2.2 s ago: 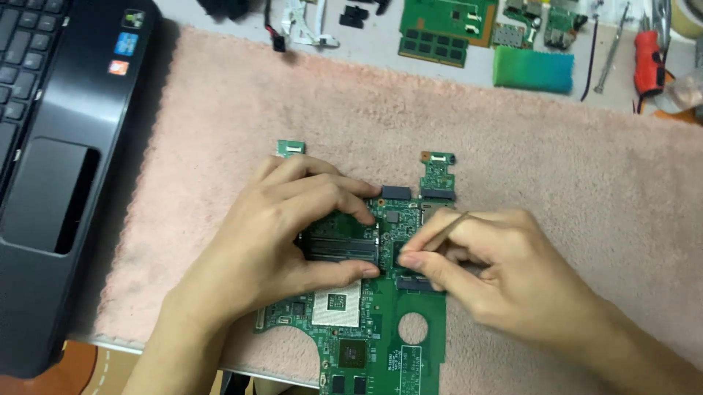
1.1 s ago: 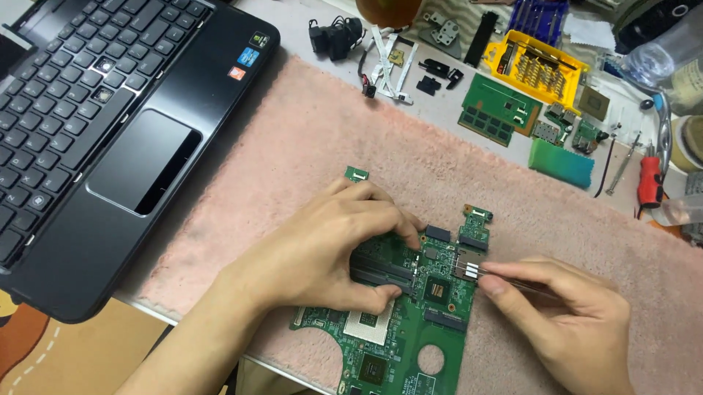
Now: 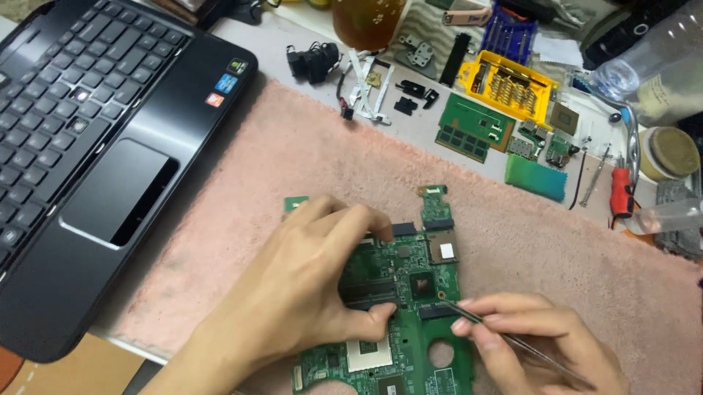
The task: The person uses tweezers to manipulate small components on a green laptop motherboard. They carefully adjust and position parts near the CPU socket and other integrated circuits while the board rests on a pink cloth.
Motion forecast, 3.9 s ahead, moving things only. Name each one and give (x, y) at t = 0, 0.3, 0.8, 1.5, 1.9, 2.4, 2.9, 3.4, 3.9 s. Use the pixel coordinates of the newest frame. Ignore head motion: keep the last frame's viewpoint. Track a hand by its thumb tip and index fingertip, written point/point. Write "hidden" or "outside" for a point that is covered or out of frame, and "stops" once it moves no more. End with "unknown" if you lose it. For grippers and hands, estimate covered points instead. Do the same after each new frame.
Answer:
green laptop motherboard: (393, 309) (404, 288) (410, 277) (406, 277) (411, 281) (403, 292) (403, 293) (404, 280) (404, 280)
metal tweezers: (516, 342) (553, 322) (488, 301) (472, 309) (496, 295) (472, 299) (473, 299) (488, 315) (476, 317)
left hand: (389, 316)/(380, 242) (399, 295)/(363, 230) (412, 283)/(374, 240) (410, 286)/(380, 239) (409, 288)/(383, 235) (401, 296)/(392, 235) (402, 300)/(393, 240) (406, 286)/(381, 234) (407, 289)/(379, 238)
right hand: (482, 318)/(482, 326) (511, 306)/(517, 305) (459, 286)/(462, 284) (448, 293)/(455, 303) (469, 290)/(493, 286) (445, 308)/(446, 294) (449, 300)/(444, 289) (462, 293)/(453, 289) (447, 293)/(440, 293)

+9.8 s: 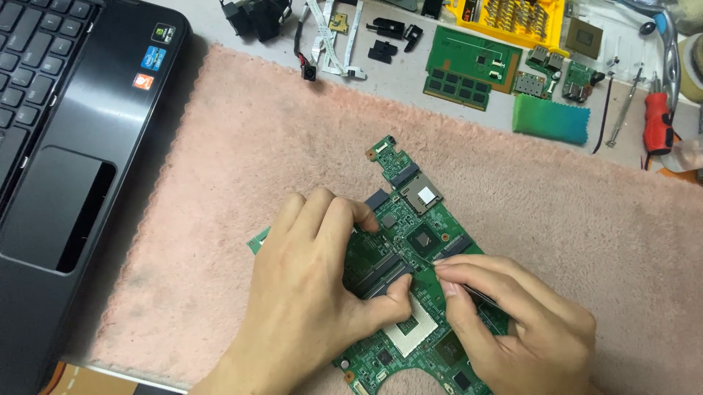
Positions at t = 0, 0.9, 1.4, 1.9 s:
left hand: (406, 280)/(364, 234) (406, 281)/(364, 237) (409, 281)/(359, 272) (410, 282)/(354, 284)

